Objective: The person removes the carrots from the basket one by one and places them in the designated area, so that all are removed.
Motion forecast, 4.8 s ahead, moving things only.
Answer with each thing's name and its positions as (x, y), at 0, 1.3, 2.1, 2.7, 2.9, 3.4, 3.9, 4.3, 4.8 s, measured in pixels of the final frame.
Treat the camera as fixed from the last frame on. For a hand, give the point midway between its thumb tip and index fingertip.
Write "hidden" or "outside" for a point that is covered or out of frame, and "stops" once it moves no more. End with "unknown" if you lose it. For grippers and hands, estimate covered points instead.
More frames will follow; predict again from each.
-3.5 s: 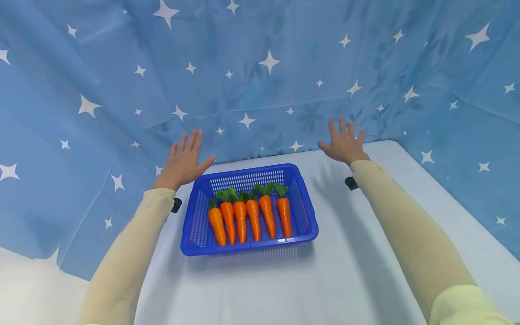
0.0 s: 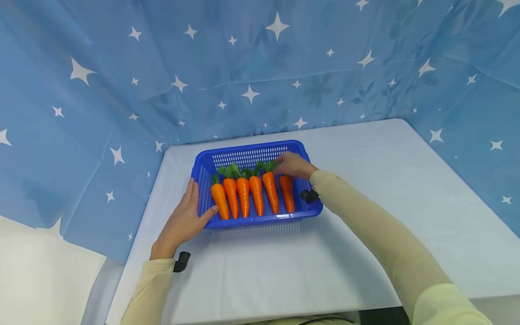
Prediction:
orange toy carrot: (287, 190) (285, 191) (286, 176) (300, 155) (312, 152) (332, 160) (323, 173) (320, 179) (320, 180)
right hand: (278, 169) (284, 176) (282, 163) (295, 142) (309, 137) (330, 146) (320, 159) (316, 165) (316, 163)

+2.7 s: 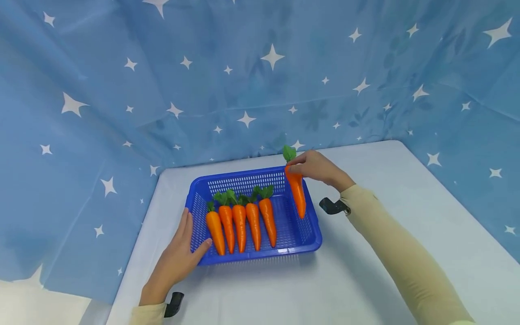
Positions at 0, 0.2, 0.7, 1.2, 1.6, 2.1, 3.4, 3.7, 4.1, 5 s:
orange toy carrot: (297, 187) (309, 184) (329, 190) (321, 202) (318, 208) (318, 210) (312, 199) stops
right hand: (292, 170) (306, 165) (327, 174) (318, 185) (314, 190) (313, 189) (326, 158) (322, 150) (313, 147) (281, 157)

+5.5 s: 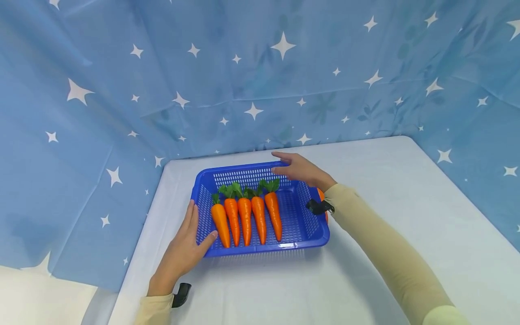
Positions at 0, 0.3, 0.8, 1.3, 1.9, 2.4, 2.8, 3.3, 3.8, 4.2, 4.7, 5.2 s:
orange toy carrot: (274, 211) (274, 211) (274, 211) (277, 211) (281, 211) (282, 211) (281, 211) (280, 209) (279, 207) (280, 204) (284, 199) (293, 193)
right hand: (276, 162) (273, 167) (271, 178) (269, 187) (270, 196) (272, 198) (273, 198) (272, 195) (272, 192) (274, 189) (278, 183) (289, 176)

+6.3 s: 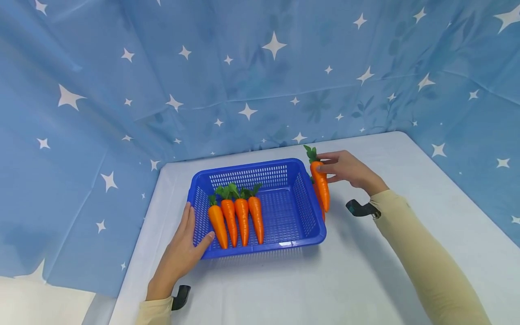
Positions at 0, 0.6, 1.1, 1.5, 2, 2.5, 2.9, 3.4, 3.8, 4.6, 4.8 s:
orange toy carrot: (321, 182) (334, 189) (331, 195) (330, 197) (327, 200) (326, 201) (322, 199) stops
right hand: (320, 164) (334, 172) (333, 179) (333, 181) (331, 183) (330, 182) (334, 173) (335, 164) (331, 158) (313, 147) (307, 145)

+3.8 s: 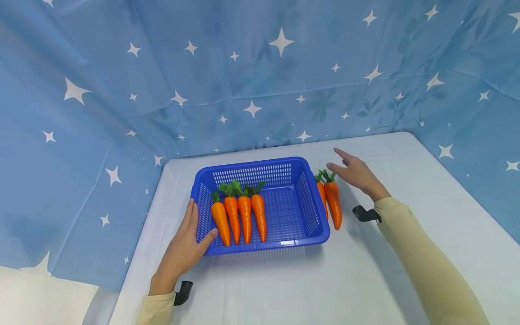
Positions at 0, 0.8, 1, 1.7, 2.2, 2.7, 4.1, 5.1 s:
right hand: (336, 157) (318, 145) (312, 144) (286, 151) (268, 165) (258, 177) (257, 196) (261, 197)

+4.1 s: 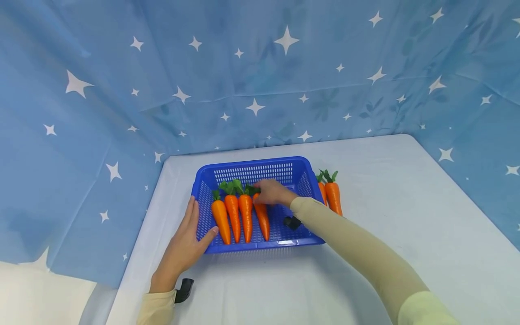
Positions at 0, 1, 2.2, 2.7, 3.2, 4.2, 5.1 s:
orange toy carrot: (262, 213) (264, 211) (284, 190) (304, 184) (326, 183) (351, 196) (347, 201)
right hand: (258, 195) (262, 196) (286, 170) (309, 163) (335, 162) (358, 177) (352, 182)

